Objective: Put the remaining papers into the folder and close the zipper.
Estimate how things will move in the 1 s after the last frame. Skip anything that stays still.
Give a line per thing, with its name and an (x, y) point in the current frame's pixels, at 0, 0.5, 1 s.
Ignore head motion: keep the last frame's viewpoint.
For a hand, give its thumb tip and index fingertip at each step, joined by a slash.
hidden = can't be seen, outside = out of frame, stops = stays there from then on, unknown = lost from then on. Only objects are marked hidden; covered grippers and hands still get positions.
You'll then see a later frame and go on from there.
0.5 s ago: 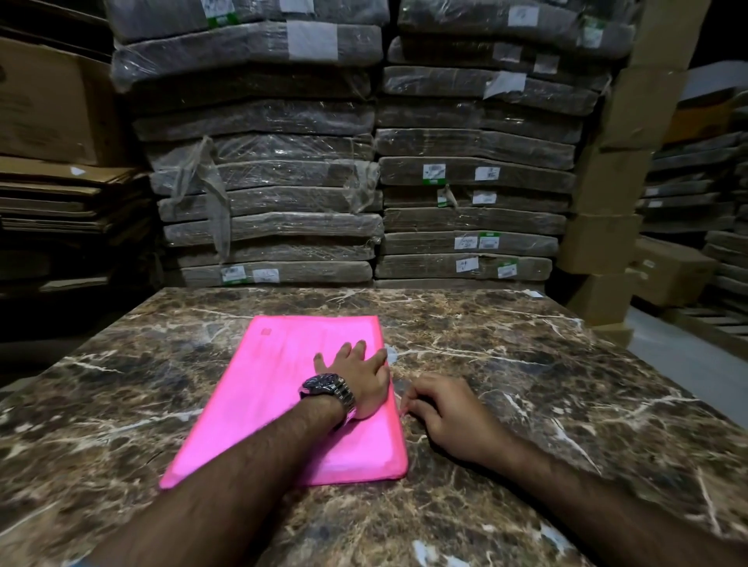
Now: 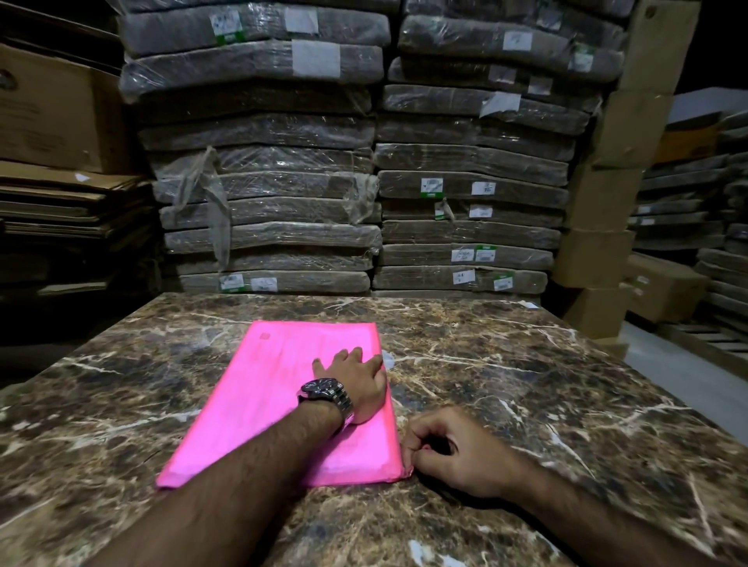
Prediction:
left hand: (382, 367)/(380, 352) (389, 366)/(373, 361) (373, 302)/(362, 291)
right hand: (408, 452)/(404, 466) (404, 413)/(407, 428) (386, 285)/(383, 287)

